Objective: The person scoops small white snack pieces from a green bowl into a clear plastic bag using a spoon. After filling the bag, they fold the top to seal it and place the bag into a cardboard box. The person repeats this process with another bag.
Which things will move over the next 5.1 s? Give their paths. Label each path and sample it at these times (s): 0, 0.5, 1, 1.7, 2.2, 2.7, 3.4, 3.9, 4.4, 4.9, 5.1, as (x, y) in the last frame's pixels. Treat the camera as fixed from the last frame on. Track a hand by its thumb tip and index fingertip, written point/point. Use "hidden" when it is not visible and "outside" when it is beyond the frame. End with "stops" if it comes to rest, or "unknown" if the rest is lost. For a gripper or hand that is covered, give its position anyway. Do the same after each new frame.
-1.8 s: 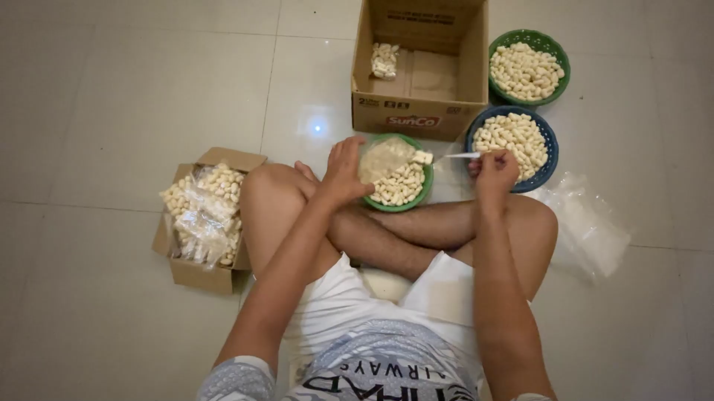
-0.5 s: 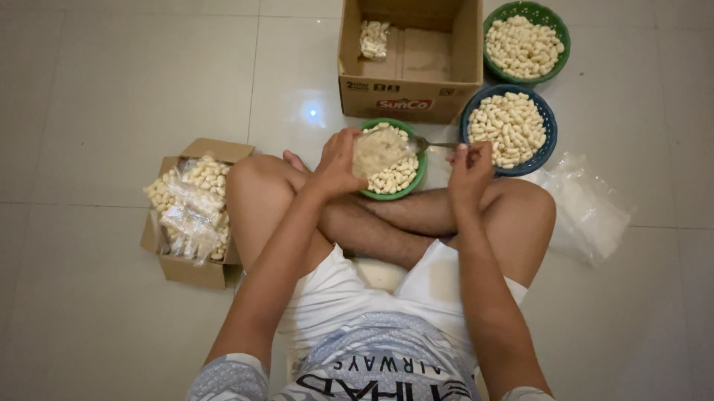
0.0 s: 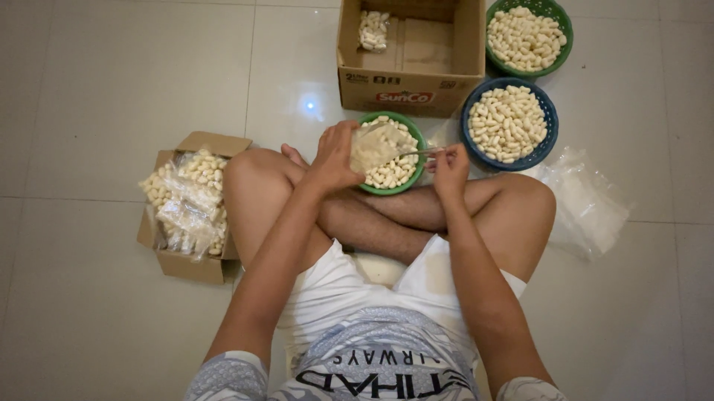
metal spoon: (422, 153) (431, 150) (451, 124) (465, 120) (436, 147) (423, 152) (454, 129) (427, 125) (456, 124) (412, 151) (413, 151)
right hand: (440, 149)/(443, 152) (463, 147)/(464, 152) (496, 115)/(498, 125) (509, 124)/(512, 131) (458, 148)/(463, 154) (438, 149)/(440, 154) (500, 125)/(499, 133) (463, 120)/(469, 128) (491, 126)/(495, 131) (432, 148)/(436, 152) (438, 149)/(441, 152)

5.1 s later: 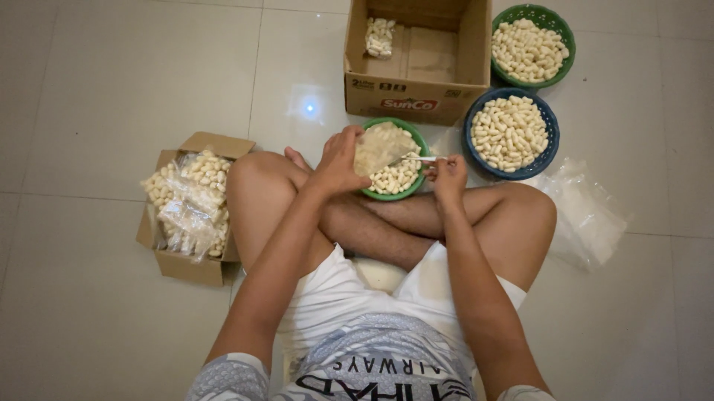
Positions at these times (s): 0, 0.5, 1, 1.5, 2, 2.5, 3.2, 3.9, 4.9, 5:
metal spoon: (415, 158) (450, 136) (437, 129) (447, 136) (423, 150) (429, 152) (463, 114) (466, 121) (423, 156) (423, 157)
right hand: (440, 157)/(443, 160) (492, 139)/(492, 145) (475, 124)/(481, 134) (472, 135)/(474, 139) (450, 146)/(453, 151) (453, 149)/(455, 151) (507, 104)/(511, 110) (510, 122)/(513, 126) (446, 151)/(450, 154) (446, 151)/(448, 154)

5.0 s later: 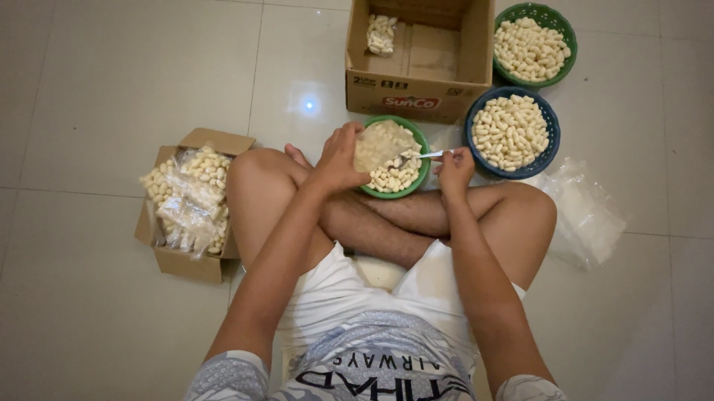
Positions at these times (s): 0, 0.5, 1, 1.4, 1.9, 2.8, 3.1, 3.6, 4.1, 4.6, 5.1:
metal spoon: (424, 156) (442, 146) (449, 114) (445, 115) (440, 140) (436, 147) (465, 116) (460, 116) (438, 150) (428, 156) (464, 121)
right hand: (446, 150)/(449, 153) (473, 140)/(476, 144) (489, 100)/(495, 106) (488, 112)/(492, 118) (459, 136)/(460, 142) (465, 141)/(467, 144) (511, 109)/(514, 113) (501, 112)/(504, 118) (455, 147)/(458, 153) (455, 150)/(457, 153) (508, 111)/(510, 116)

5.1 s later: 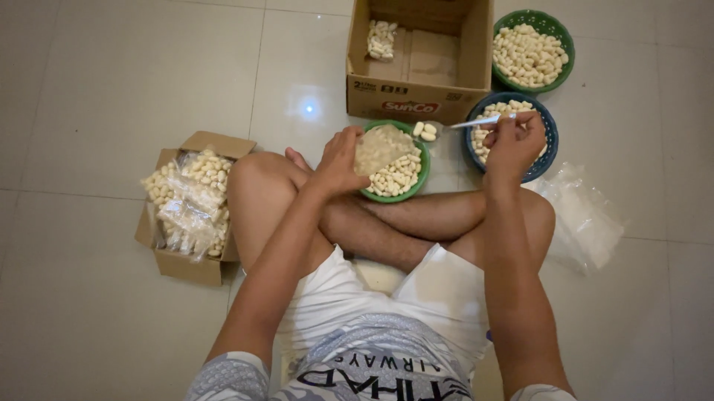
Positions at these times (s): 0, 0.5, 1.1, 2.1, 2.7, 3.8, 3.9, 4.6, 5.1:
metal spoon: (463, 125) (449, 125) (427, 163) (465, 125) (458, 123) (424, 163) (425, 163) (450, 119) (445, 141)
right hand: (507, 115)/(509, 121) (494, 121)/(498, 125) (443, 156)/(447, 159) (510, 115)/(513, 122) (504, 120)/(507, 126) (444, 155)/(446, 157) (449, 156)/(451, 157) (491, 108)/(495, 114) (475, 137)/(477, 143)

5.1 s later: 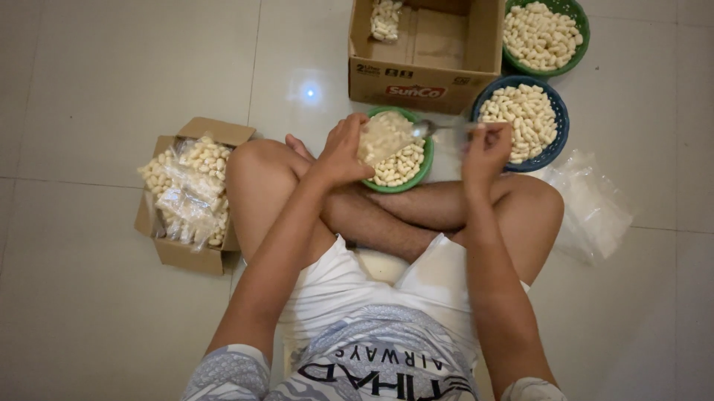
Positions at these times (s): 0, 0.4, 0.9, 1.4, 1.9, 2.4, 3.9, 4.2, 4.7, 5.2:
metal spoon: (451, 128) (427, 143) (435, 143) (472, 107) (439, 117) (477, 117) (469, 122) (459, 104) (481, 110) (419, 154)
right hand: (482, 124)/(484, 131) (447, 140)/(451, 145) (462, 140)/(464, 143) (526, 96)/(528, 103) (474, 99)/(482, 107) (515, 117)/(518, 122) (514, 114)/(523, 117) (509, 91)/(518, 95) (525, 114)/(528, 117) (442, 144)/(445, 148)

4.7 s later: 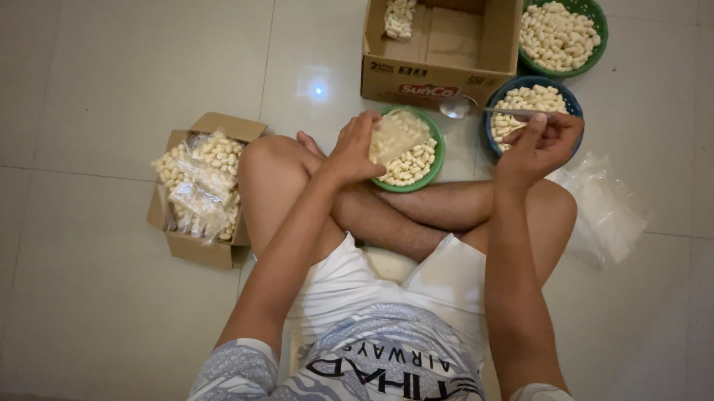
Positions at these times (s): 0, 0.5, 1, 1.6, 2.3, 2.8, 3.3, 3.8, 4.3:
metal spoon: (496, 110) (431, 153) (428, 156) (486, 117) (484, 118) (400, 158) (407, 155) (399, 159) (415, 152)
clear plastic snack bag: (397, 135) (395, 134) (396, 131) (396, 132) (390, 126) (371, 110) stops
left hand: (383, 169)/(379, 116) (381, 166)/(377, 115) (381, 165)/(375, 112) (382, 166)/(376, 115) (380, 160)/(371, 108) (369, 143)/(347, 88) (371, 145)/(353, 91) stops
right hand: (542, 115)/(545, 119) (454, 144)/(457, 148) (451, 149)/(454, 149) (531, 111)/(537, 117) (524, 130)/(527, 136) (425, 155)/(429, 161) (429, 154)/(433, 160) (427, 157)/(430, 160) (449, 150)/(452, 155)

